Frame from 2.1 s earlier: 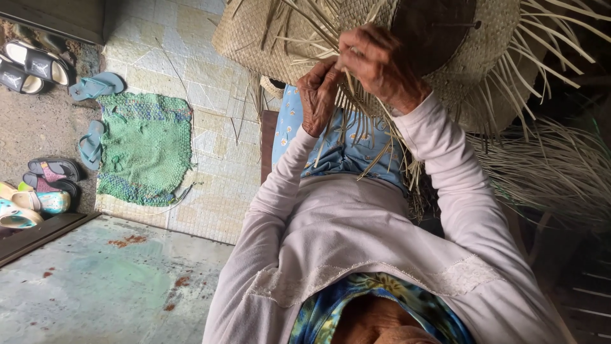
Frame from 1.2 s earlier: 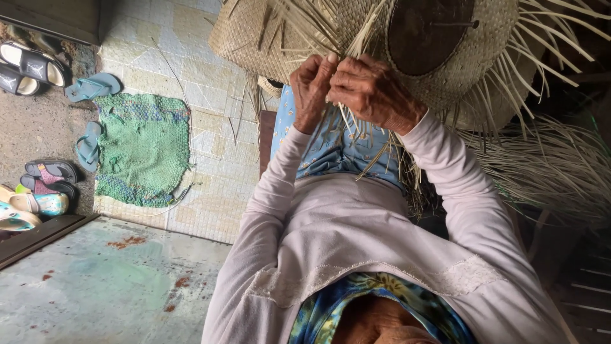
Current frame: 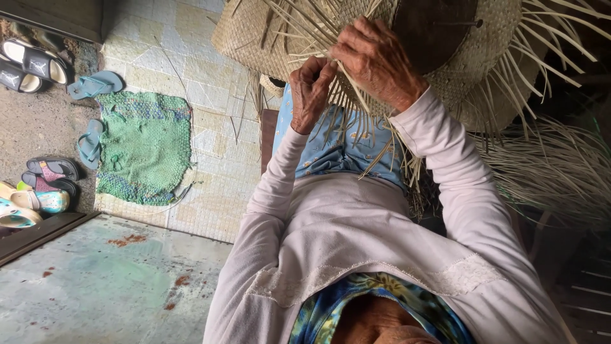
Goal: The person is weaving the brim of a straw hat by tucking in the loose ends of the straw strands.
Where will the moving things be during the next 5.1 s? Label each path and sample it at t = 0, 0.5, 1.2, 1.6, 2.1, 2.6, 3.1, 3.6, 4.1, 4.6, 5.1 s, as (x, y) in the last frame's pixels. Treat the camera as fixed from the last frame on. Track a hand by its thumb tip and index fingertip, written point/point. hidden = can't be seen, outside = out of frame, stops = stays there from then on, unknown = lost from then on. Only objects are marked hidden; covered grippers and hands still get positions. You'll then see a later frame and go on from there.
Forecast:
woven straw hat on a wooden form: (430, 32) (429, 32) (432, 26) (437, 18) (437, 17) (437, 17) (432, 24) stops
left hand: (333, 63)/(330, 76) (337, 65)/(337, 66) (339, 59)/(343, 64) (336, 64)/(341, 54) (338, 59)/(332, 55) (334, 51)/(331, 51) (331, 56)/(334, 57) (332, 62)/(327, 71) (329, 62)/(326, 72) (339, 62)/(331, 74) (332, 51)/(330, 71)
right hand: (343, 50)/(341, 49) (335, 51)/(339, 61) (340, 48)/(344, 60) (336, 53)/(343, 51) (348, 48)/(341, 46) (337, 70)/(347, 67) (329, 92)/(349, 77) (350, 46)/(363, 48) (335, 49)/(332, 39) (331, 36)/(335, 44) (335, 48)/(341, 54)

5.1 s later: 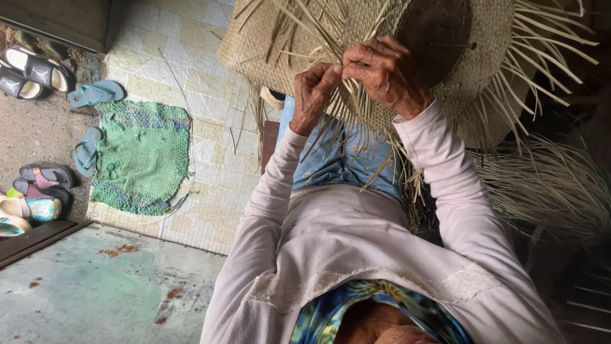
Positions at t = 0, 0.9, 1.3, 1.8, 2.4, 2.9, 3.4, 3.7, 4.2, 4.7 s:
left hand: (338, 67)/(334, 85) (343, 71)/(336, 73) (340, 69)/(337, 68) (332, 65)/(337, 70) (336, 72)/(332, 80) (331, 75)/(331, 82) (340, 71)/(339, 82) (337, 71)/(335, 81) (341, 69)/(343, 76) (343, 65)/(337, 69)
right hand: (341, 64)/(346, 70) (348, 72)/(343, 62) (344, 76)/(346, 79) (337, 96)/(355, 83) (363, 48)/(363, 49) (334, 62)/(340, 61) (336, 52)/(339, 57) (336, 55)/(344, 63) (335, 51)/(346, 52) (348, 61)/(348, 70)

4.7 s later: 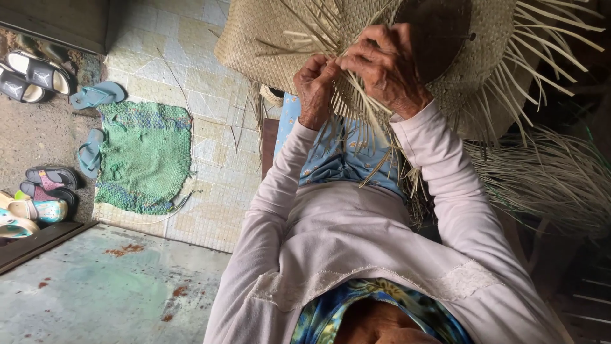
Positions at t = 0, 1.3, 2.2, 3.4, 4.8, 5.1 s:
left hand: (339, 60)/(333, 64) (330, 62)/(331, 68) (336, 62)/(337, 66) (336, 59)/(338, 63) (329, 48)/(334, 53) (324, 53)/(327, 63)
right hand: (344, 56)/(344, 65) (342, 70)/(360, 78) (338, 54)/(339, 62) (334, 49)/(345, 50) (336, 83)/(348, 75) (336, 68)/(352, 76)

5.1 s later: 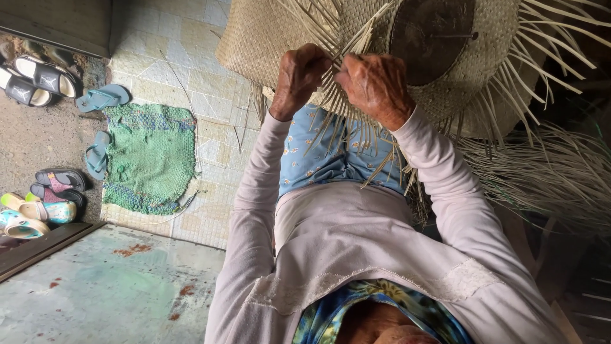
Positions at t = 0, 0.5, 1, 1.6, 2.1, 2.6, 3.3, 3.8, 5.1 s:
woven straw hat on a wooden form: (430, 39) (428, 39) (435, 33) (440, 21) (442, 15) (439, 12) (443, 16) (438, 23) (439, 16)
left hand: (324, 56)/(327, 65) (330, 56)/(325, 69) (336, 55)/(331, 67) (339, 53)/(338, 64) (339, 50)/(339, 54) (348, 40)/(342, 45) (339, 42)/(338, 51) (337, 49)/(337, 51) (337, 47)/(335, 57)
right hand: (336, 70)/(352, 78) (349, 39)/(352, 36) (337, 55)/(341, 60) (343, 41)/(348, 45) (337, 31)/(347, 29) (353, 45)/(349, 47) (336, 70)/(338, 77) (331, 83)/(350, 68) (339, 43)/(343, 48)

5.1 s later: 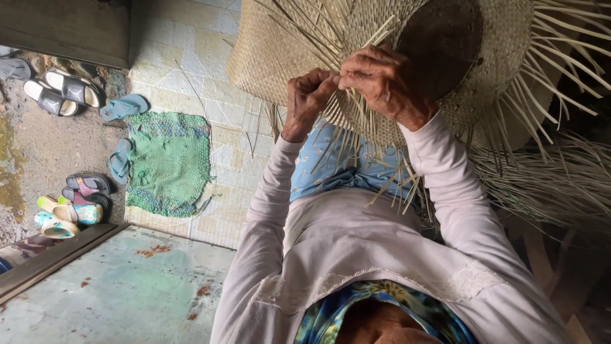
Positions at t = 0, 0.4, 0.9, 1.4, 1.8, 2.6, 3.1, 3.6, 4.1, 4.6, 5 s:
woven straw hat on a wooden form: (437, 50) (437, 51) (438, 51) (439, 50) (444, 47) (441, 42) (471, 37) (472, 45) (475, 46) stops
left hand: (336, 78)/(336, 87) (340, 76)/(335, 88) (340, 78)/(335, 90) (340, 74)/(335, 89) (342, 79)/(343, 80) (344, 69)/(340, 88) (376, 80)/(369, 97) (376, 81)/(358, 95) (373, 85)/(371, 88) (375, 83)/(366, 91) (367, 85)/(365, 91)
right hand: (338, 76)/(342, 81) (334, 68)/(340, 55) (337, 54)/(343, 60) (345, 76)/(351, 65) (345, 75)/(350, 65) (439, 58)/(433, 76) (473, 42)/(461, 68) (467, 50)/(446, 80) (393, 74)/(378, 75) (372, 114)/(377, 101) (372, 114)/(380, 100)

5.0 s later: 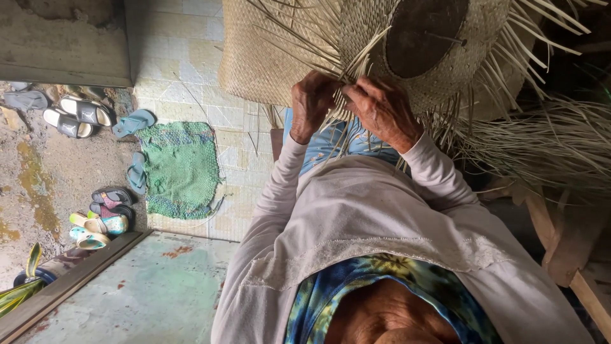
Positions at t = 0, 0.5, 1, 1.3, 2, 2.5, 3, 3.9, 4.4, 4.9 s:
right hand: (342, 105)/(348, 92) (346, 99)/(351, 85) (348, 94)/(354, 94) (352, 67)/(362, 69) (336, 83)/(337, 84) (337, 72)/(336, 71) (337, 72)/(338, 75) (339, 75)/(339, 71) (334, 79)/(341, 78) (348, 91)/(350, 94)

